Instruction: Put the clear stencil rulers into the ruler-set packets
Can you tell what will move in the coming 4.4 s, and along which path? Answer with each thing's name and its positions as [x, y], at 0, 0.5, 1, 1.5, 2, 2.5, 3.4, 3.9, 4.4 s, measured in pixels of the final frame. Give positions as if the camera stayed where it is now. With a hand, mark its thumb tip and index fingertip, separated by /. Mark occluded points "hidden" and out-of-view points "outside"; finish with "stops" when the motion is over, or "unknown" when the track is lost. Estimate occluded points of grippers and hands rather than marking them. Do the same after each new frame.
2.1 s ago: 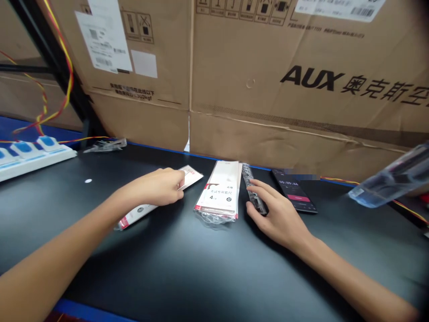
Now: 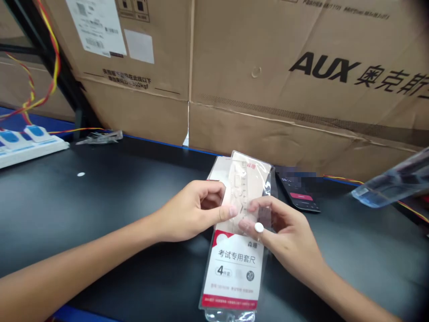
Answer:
red and white ruler-set packet: [238, 237] [217, 188] [208, 189] [214, 190] [216, 188] [215, 188] [215, 188] [216, 188] [206, 177]
clear stencil ruler: [240, 192] [284, 180] [268, 186] [262, 185] [258, 171] [258, 177] [260, 176] [254, 172] [251, 204]
left hand: [245, 216]/[238, 213] [219, 170]/[215, 171] [210, 179]/[204, 167] [211, 186]/[208, 176] [214, 193]/[219, 183] [213, 196]/[219, 188] [215, 200]/[220, 195] [215, 197]/[224, 181] [233, 220]/[224, 227]
right hand: [241, 229]/[251, 218] [281, 173]/[285, 176] [263, 188]/[267, 174] [261, 195]/[261, 175] [275, 190]/[273, 187] [267, 192]/[266, 187] [268, 192]/[265, 189] [271, 185]/[270, 181] [274, 181]/[277, 174]

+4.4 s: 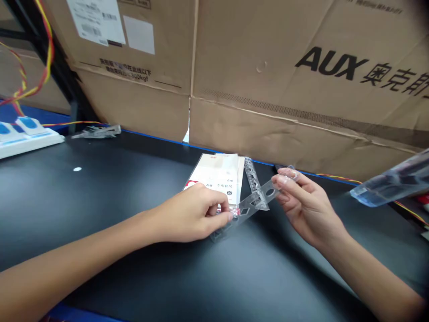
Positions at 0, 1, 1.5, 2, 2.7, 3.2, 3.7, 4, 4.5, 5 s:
clear stencil ruler: [255, 202] [259, 178] [254, 184] [262, 183] [260, 182] [264, 184] [259, 183] stops
left hand: [236, 218]/[227, 225] [246, 219]/[238, 226] [227, 191]/[224, 201] [255, 197]/[257, 187] [265, 197]/[265, 187] [266, 189]/[264, 174] unknown
right hand: [278, 178]/[281, 172] [259, 199]/[262, 205] [257, 195]/[260, 186] [267, 193]/[262, 189] [267, 195]/[262, 185] [269, 193]/[264, 184] unknown

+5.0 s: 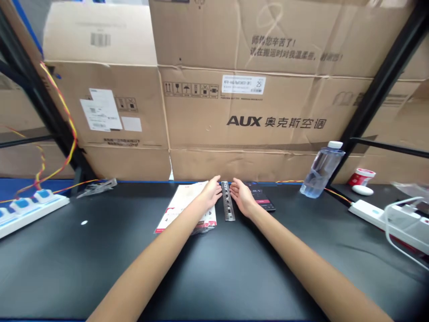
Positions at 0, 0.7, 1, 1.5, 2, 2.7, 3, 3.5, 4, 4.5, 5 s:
left hand: [221, 176]/[222, 180] [226, 195]/[230, 195] [226, 191]/[229, 193] [226, 188]/[229, 189] [223, 216]/[226, 211] [225, 215]/[230, 215] [225, 216]/[231, 204] [223, 215]/[230, 208] [204, 201]/[205, 202] [201, 211]/[202, 203] unknown
right hand: [234, 179]/[228, 181] [237, 201]/[230, 201] [232, 198]/[229, 197] [231, 194]/[227, 191] [235, 217]/[224, 201] [235, 218]/[225, 208] [234, 217]/[226, 207] [233, 217]/[225, 207] [234, 216]/[227, 214] [231, 232]/[221, 213] [232, 255]/[217, 237]

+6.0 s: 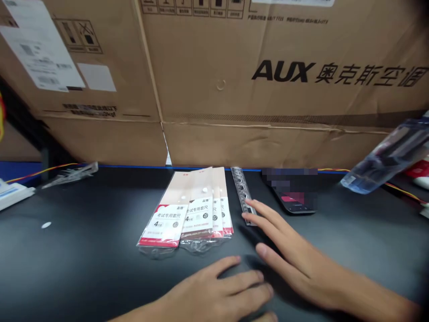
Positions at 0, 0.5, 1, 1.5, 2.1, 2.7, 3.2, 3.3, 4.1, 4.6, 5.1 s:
red and white ruler-set packet: [169, 211] [170, 212] [174, 217] [194, 235] [201, 232] [201, 231] [200, 229] [200, 229] [199, 228] [198, 229] [202, 236]
clear stencil ruler: [243, 194] [248, 200] [253, 207] [257, 213] [251, 233] [252, 228] [254, 226] [253, 226] [253, 226] [250, 221] [253, 231]
left hand: outside/[267, 316] [184, 199]/[182, 197] [187, 206]/[186, 207] [207, 237]/[216, 215] [225, 273]/[227, 246] [224, 261]/[213, 209] [222, 253]/[202, 200] [222, 253]/[202, 201] [222, 254]/[207, 208] [222, 255]/[208, 215] [224, 263]/[214, 212]
right hand: [262, 251]/[245, 217] [254, 221]/[252, 214] [256, 222]/[255, 204] [257, 216]/[262, 213] [254, 250]/[257, 247] [253, 242]/[251, 234] [256, 242]/[251, 230] [256, 242]/[251, 230] [257, 243]/[250, 233] [255, 243]/[245, 228] [251, 248]/[241, 215]

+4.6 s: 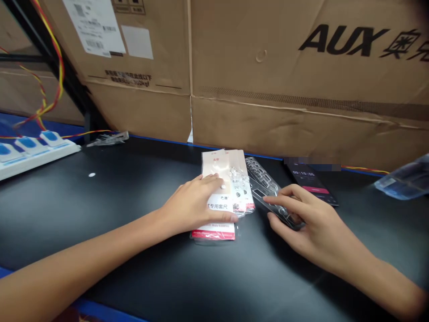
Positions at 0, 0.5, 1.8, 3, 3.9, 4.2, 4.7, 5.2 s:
red and white ruler-set packet: [216, 199] [220, 204] [239, 221] [236, 218] [239, 219] [239, 218] [243, 214] [242, 210]
clear stencil ruler: [268, 199] [270, 207] [246, 187] [251, 200] [250, 201] [249, 201] [253, 198] [248, 194]
left hand: [239, 220]/[226, 188] [242, 225]/[234, 185] [235, 215]/[243, 193] [234, 206]/[239, 192] [238, 207]/[240, 194] [238, 212]/[242, 198] [241, 233]/[246, 212] [241, 226]/[247, 205]
right hand: [272, 217]/[264, 203] [269, 218]/[264, 188] [271, 218]/[263, 199] [269, 222]/[267, 222] [266, 222]/[269, 231] [267, 219]/[270, 229] [265, 223]/[271, 230] [267, 234]/[263, 221]

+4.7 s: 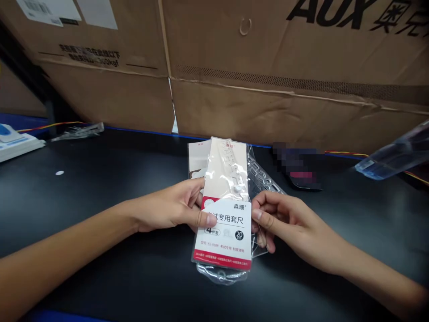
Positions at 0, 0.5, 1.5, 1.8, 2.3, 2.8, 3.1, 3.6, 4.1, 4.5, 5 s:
red and white ruler-set packet: [227, 206] [226, 201] [225, 195] [226, 195] [230, 212] [232, 217] [230, 223] [226, 235] [236, 232] [226, 202] [224, 207]
clear stencil ruler: [237, 188] [232, 184] [225, 175] [224, 174] [237, 180] [242, 184] [241, 189] [237, 197] [235, 199] [228, 170] [236, 178]
left hand: [223, 226]/[231, 203] [224, 219]/[231, 196] [223, 210]/[229, 185] [223, 209]/[229, 184] [225, 229]/[237, 194] [227, 238]/[241, 202] [229, 244]/[244, 208] [229, 253]/[247, 227] [243, 260]/[260, 219] [225, 199]/[236, 184] [233, 205]/[241, 188]
right hand: [249, 213]/[256, 219] [251, 225]/[247, 211] [255, 236]/[248, 201] [257, 242]/[247, 194] [259, 203]/[255, 188] [259, 203]/[258, 190] [249, 218]/[257, 199] [244, 232]/[231, 203] [239, 224]/[237, 189] [264, 194]/[269, 177] [253, 216]/[253, 232]

